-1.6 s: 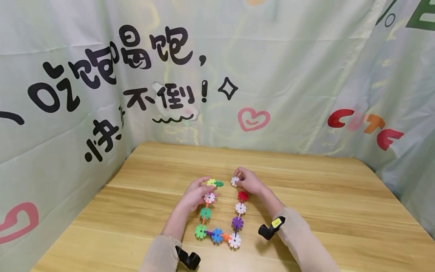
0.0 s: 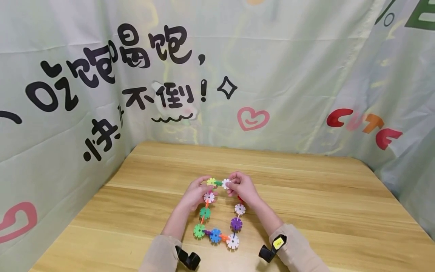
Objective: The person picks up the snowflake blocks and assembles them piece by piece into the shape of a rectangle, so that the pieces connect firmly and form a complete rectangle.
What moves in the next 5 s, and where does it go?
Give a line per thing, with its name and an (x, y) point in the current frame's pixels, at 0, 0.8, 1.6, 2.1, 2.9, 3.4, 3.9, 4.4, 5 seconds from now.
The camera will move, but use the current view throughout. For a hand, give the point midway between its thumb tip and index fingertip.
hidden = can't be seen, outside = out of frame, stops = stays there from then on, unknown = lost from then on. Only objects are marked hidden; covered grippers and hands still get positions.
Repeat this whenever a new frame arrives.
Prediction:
white snowflake block: (226, 184) (225, 184) (223, 186) (219, 184) (212, 185) stops
light green snowflake block: hidden hidden hidden hidden (212, 191) (212, 191) (216, 188) (220, 184) (227, 183)
left hand: (215, 182) (217, 183) (217, 185) (213, 185) (206, 184) stops
right hand: (230, 183) (229, 183) (228, 181) (226, 172) (218, 185) (218, 187) (221, 185) (224, 183) (231, 183)

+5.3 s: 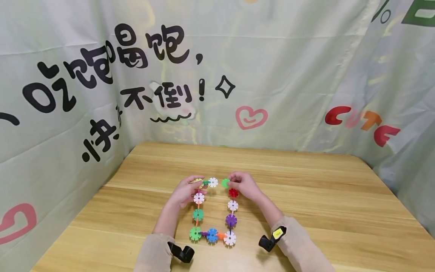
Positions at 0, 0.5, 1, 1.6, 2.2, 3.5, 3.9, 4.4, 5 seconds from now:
left hand: (206, 181) (207, 180) (208, 180) (210, 181) (212, 180) (219, 182) stops

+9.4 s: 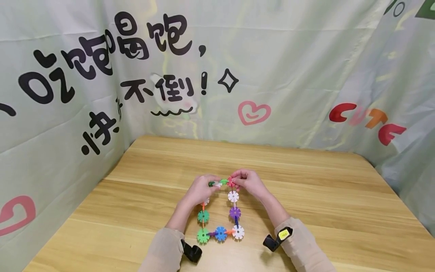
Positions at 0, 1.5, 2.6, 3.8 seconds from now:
multicolored snowflake block frame: (219, 209) (219, 207) (226, 197) (240, 191)
white snowflake block: (218, 184) (215, 183) (209, 176) (218, 184)
light green snowflake block: (224, 181) (221, 180) (213, 170) (220, 177)
left hand: (224, 184) (222, 183) (215, 174) (224, 182)
right hand: (236, 181) (241, 214) (246, 196) (266, 183)

